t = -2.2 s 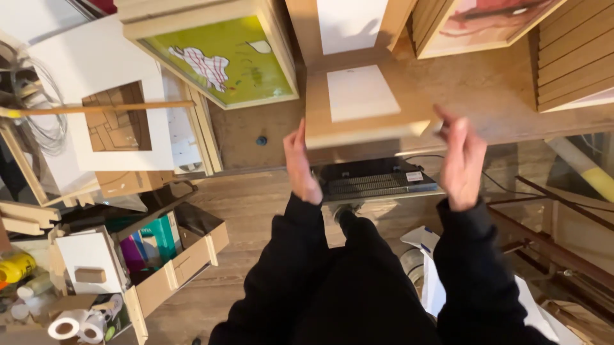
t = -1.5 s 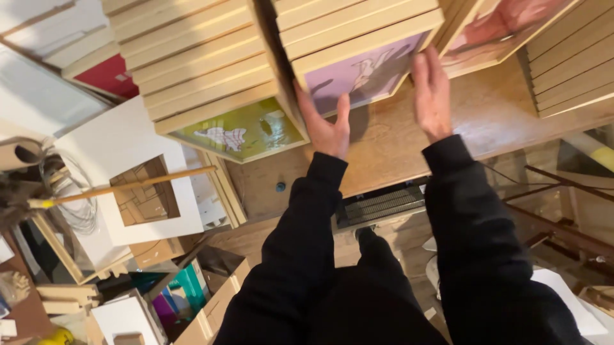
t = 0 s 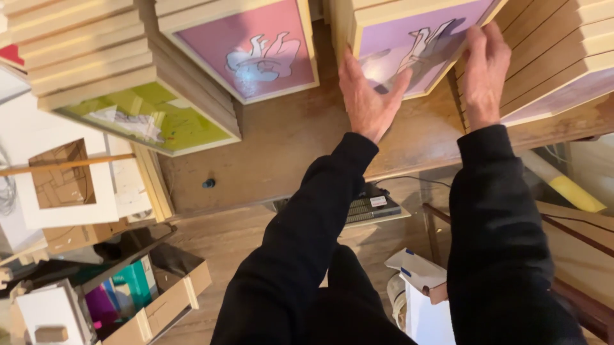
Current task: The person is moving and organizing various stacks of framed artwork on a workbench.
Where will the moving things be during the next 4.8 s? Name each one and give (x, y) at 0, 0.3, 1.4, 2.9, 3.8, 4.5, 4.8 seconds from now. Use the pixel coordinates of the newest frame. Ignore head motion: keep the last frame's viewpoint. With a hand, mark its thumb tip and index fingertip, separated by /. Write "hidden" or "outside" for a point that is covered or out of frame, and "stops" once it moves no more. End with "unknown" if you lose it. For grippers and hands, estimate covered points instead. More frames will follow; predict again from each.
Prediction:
wooden framed purple artwork: (422, 43) (415, 50) (440, 79) stops
wooden framed pink artwork: (249, 53) (249, 53) (276, 51) (317, 140) (343, 146) stops
small dark teal stamp: (209, 183) (209, 183) hidden (217, 181) (340, 159) (317, 49) (321, 70)
small black stamp cap: hidden hidden hidden hidden (254, 183) (263, 103) (293, 20)
left hand: (410, 72)/(346, 44) (398, 72)/(343, 47) (255, 54)/(230, 18) (224, 183)/(214, 173) (257, 191)/(254, 176) (275, 116)/(258, 76) (302, 34)/outside
right hand: (475, 26)/(464, 28) (494, 23)/(474, 20) (399, 147)/(380, 153) (317, 199)/(313, 195) (330, 164)/(329, 156) (317, 61)/(321, 59) (323, 12)/(324, 14)

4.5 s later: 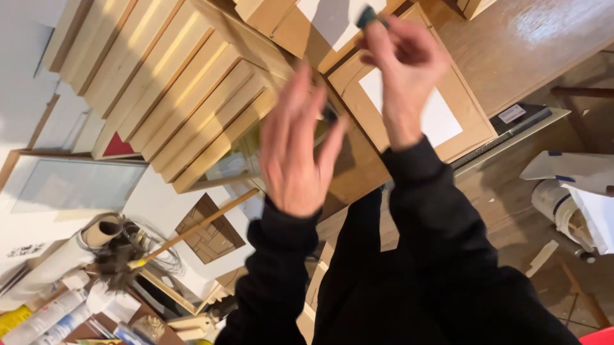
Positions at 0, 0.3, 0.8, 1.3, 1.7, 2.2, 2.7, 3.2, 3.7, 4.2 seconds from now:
wooden framed pink artwork: (417, 103) (417, 103) (417, 103) (417, 103) (417, 103) (417, 103) (417, 103) (417, 103) (417, 103) (404, 123)
small dark teal stamp: (368, 17) (379, 39) (391, 66) (399, 84) (403, 85) (407, 113) (375, 203) (355, 202) (314, 197) (329, 199)
small black stamp cap: (329, 114) outside (335, 2) (341, 137) (348, 202) (350, 186) (371, 203) (355, 199) hidden hidden
left hand: (346, 121)/(315, 87) (345, 8)/outside (347, 18)/outside (353, 144)/(335, 117) (356, 210)/(343, 193) (356, 194)/(347, 179) (376, 213)/(368, 195) (360, 208)/(356, 190) (323, 195)/(311, 190) (417, 217)/(383, 199)
right hand: (374, 32)/(377, 26) outside outside (399, 80)/(408, 80) (400, 83)/(409, 84) (399, 110)/(411, 109) (376, 206)/(379, 199) (358, 208)/(361, 194) (459, 179)/(480, 158) (462, 184)/(479, 162)

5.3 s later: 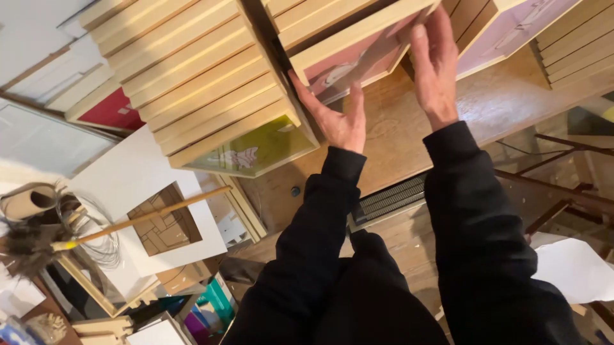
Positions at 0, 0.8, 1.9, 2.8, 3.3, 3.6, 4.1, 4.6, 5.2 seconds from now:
wooden framed pink artwork: (360, 58) (381, 108) (496, 47) (493, 63) stops
wooden framed dark navy artwork: hidden (322, 34) (322, 34) (339, 38) (349, 51) (368, 116) (362, 127) (375, 127) (375, 127)
small dark teal stamp: (296, 192) (296, 192) (296, 192) (296, 192) (296, 192) (296, 192) (296, 192) (296, 192) (309, 188)
left hand: (358, 82)/(291, 75) (394, 130)/(330, 120) (512, 78)/(448, 58) (355, 59)/(294, 58) (345, 86)/(281, 78) (371, 192)/(326, 171) (371, 199)/(338, 191) (301, 195)/(270, 193) (309, 196)/(297, 179)
right hand: (418, 31)/outside (470, 86)/(475, 55) outside/(583, 31) (439, 33)/outside (416, 35)/(425, 1) (434, 155)/(444, 126) (402, 169)/(418, 155) (344, 185)/(345, 173) (304, 195)/(304, 182)

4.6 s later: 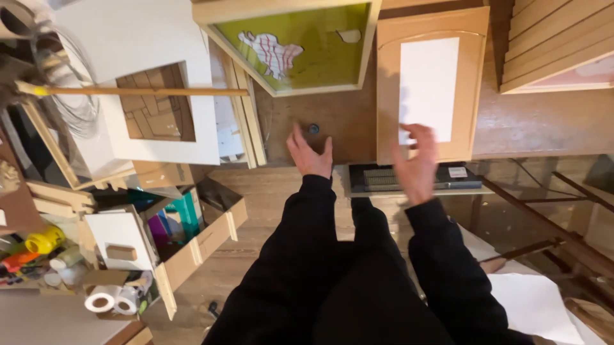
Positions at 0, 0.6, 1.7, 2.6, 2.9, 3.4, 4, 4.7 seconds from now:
small dark teal stamp: (313, 129) (347, 132) hidden (500, 29) (465, 43) (459, 38) (404, 127) (387, 151)
small black stamp cap: hidden hidden hidden hidden (394, 113) (373, 147) (384, 141) (376, 156)
left hand: (329, 139)/(295, 123) (345, 140)/(342, 115) unknown
right hand: (391, 141)/(397, 128) (343, 136)/(348, 121) unknown

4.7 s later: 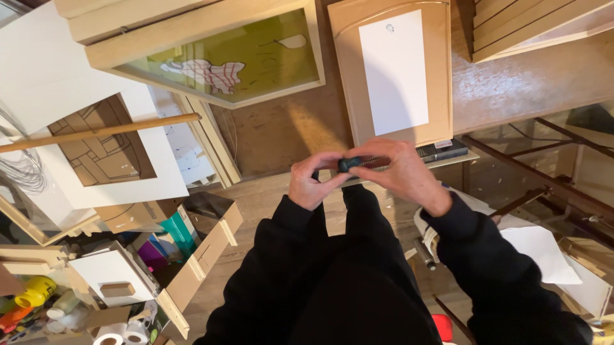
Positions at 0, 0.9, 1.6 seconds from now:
wooden framed dark navy artwork: (394, 74) (394, 74) (418, 72)
small dark teal stamp: (348, 164) (293, 148) (293, 148)
left hand: (347, 176)/(340, 157) (319, 164)/(297, 147) (396, 171)/(356, 137)
right hand: (355, 174)/(348, 158) (435, 144)/(461, 123) (507, 125)/(527, 94)

